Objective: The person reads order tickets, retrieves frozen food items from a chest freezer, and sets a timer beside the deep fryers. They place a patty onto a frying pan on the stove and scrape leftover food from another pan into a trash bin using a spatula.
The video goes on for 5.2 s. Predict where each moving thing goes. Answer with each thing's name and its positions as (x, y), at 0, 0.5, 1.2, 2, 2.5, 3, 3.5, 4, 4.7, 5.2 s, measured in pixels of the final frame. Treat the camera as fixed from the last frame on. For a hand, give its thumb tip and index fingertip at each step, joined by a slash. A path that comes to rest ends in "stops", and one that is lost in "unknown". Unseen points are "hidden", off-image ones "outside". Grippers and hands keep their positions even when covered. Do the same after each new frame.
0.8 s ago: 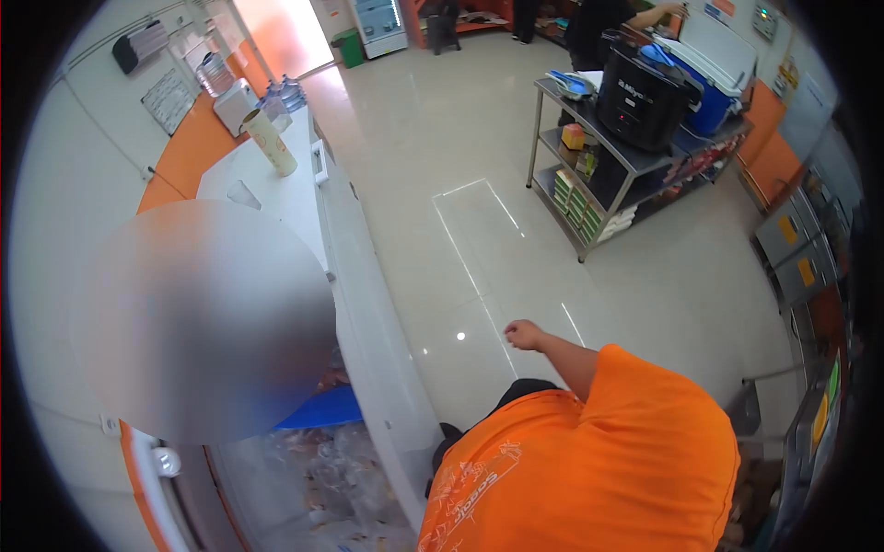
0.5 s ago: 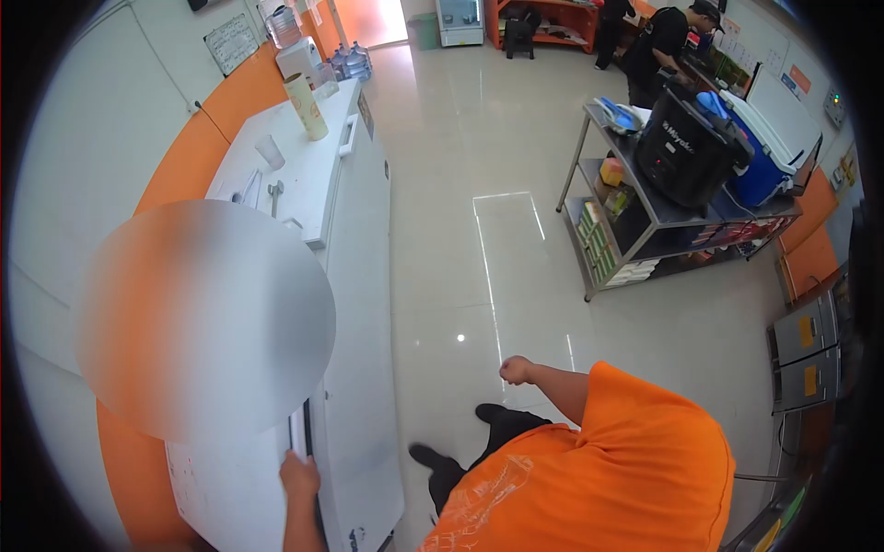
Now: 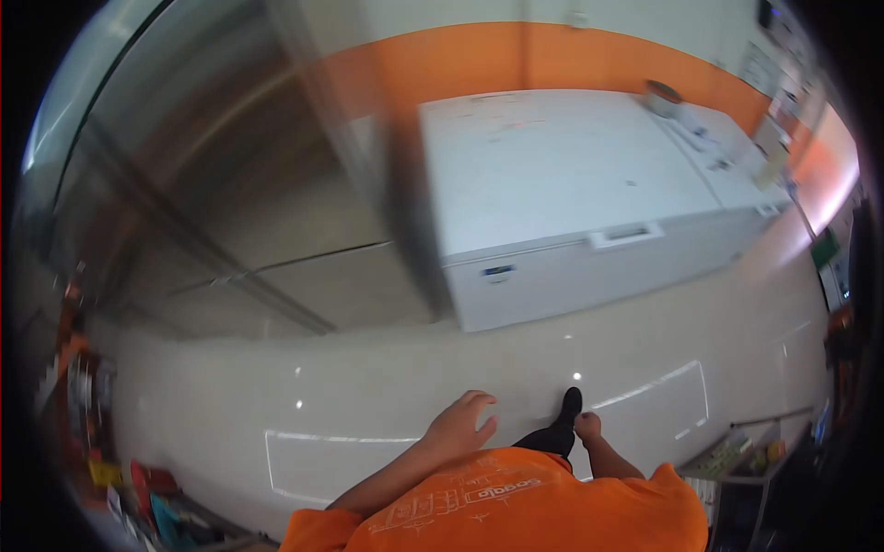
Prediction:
stainless steel fridge door: (242, 152) (199, 198) (410, 242) (227, 108) (227, 108) (227, 108) (227, 108) (207, 296) (124, 263) hidden
stainless steel fridge door: (104, 235) (104, 235) (100, 230) (104, 261) (102, 297) (102, 322) (114, 338) (146, 299) (127, 285) hidden
left hand: (494, 420)/(491, 401) (231, 428)/(228, 422) (170, 251)/(161, 237) (166, 297)/(154, 290) unknown
right hand: (573, 417)/(571, 419) (181, 246)/(185, 224) (281, 465)/(299, 472) (203, 175)/(201, 159) unknown

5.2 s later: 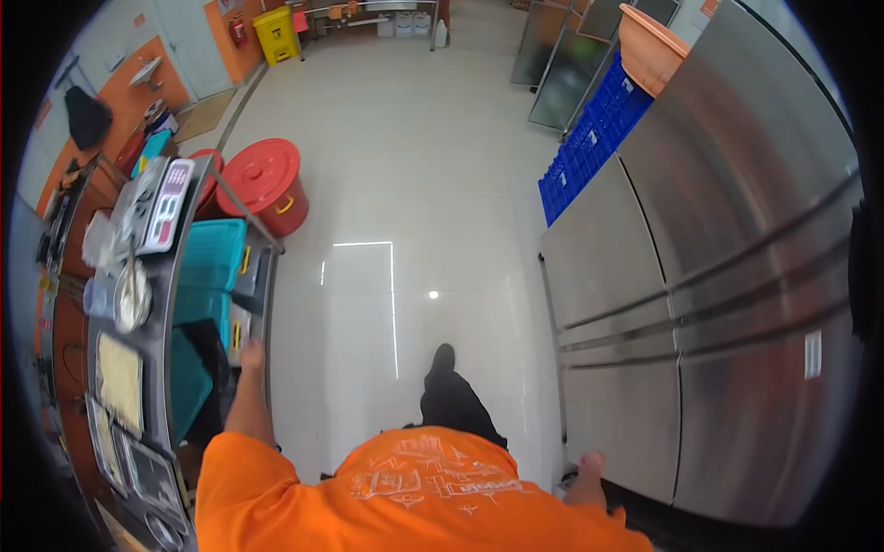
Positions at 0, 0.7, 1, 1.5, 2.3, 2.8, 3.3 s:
left hand: (260, 342)/(261, 345) (379, 137)/(374, 144) (445, 19)/(444, 23) (428, 59)/(428, 62) (464, 35)/(461, 37) (436, 36)/(436, 39) (405, 41)/(401, 46)
right hand: (588, 447)/(584, 447) (529, 163)/(530, 168) (567, 144)/(564, 145) (538, 54)/(547, 56) (538, 70)/(538, 75) (529, 58)/(530, 62) (486, 34)/(487, 36)

